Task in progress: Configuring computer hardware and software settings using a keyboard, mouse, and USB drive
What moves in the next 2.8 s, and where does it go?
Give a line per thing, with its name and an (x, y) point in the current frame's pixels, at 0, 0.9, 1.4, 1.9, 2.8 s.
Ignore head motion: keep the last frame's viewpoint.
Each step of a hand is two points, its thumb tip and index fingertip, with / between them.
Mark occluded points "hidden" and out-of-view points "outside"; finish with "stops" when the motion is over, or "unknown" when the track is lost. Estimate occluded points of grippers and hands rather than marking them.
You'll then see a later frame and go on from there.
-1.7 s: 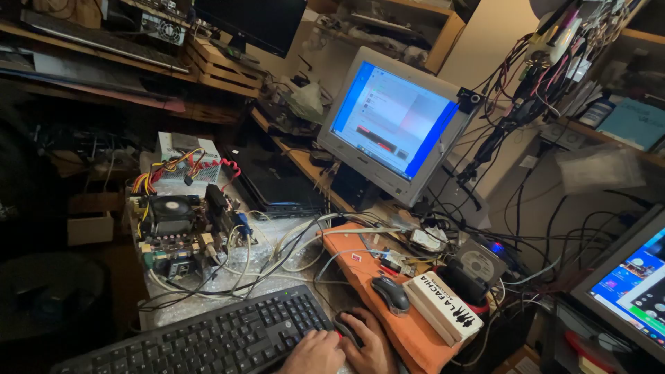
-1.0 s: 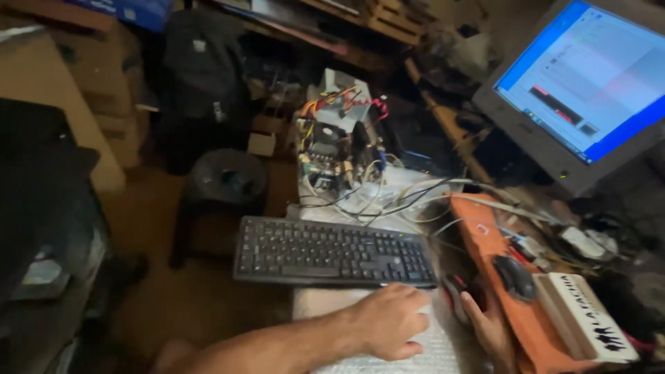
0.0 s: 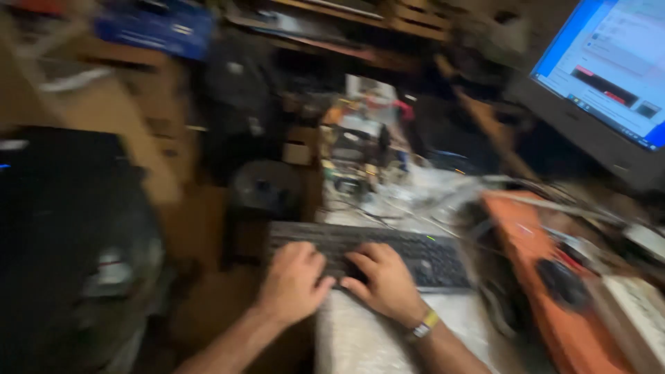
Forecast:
left hand: (332, 281)/(316, 270) (326, 279)/(312, 266) (332, 278)/(321, 261) (331, 278)/(322, 263) (330, 268)/(317, 255)

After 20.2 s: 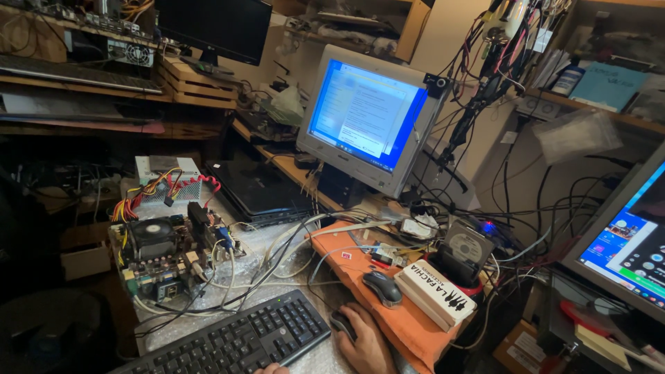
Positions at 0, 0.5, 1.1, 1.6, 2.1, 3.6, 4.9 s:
right hand: (342, 333)/(341, 308) (338, 334)/(344, 307) (338, 335)/(342, 309) (336, 336)/(334, 316) (347, 353)/(336, 332) (211, 325)/(208, 314) (338, 336)/(337, 318)

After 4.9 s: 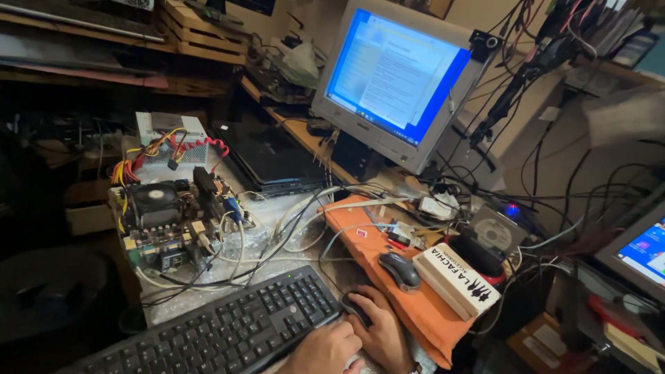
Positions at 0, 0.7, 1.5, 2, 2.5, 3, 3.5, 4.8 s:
left hand: (360, 364)/(352, 347) (356, 361)/(345, 349) (358, 359)/(349, 346) (358, 358)/(347, 347) (358, 358)/(350, 346) (351, 352)/(348, 348) stops

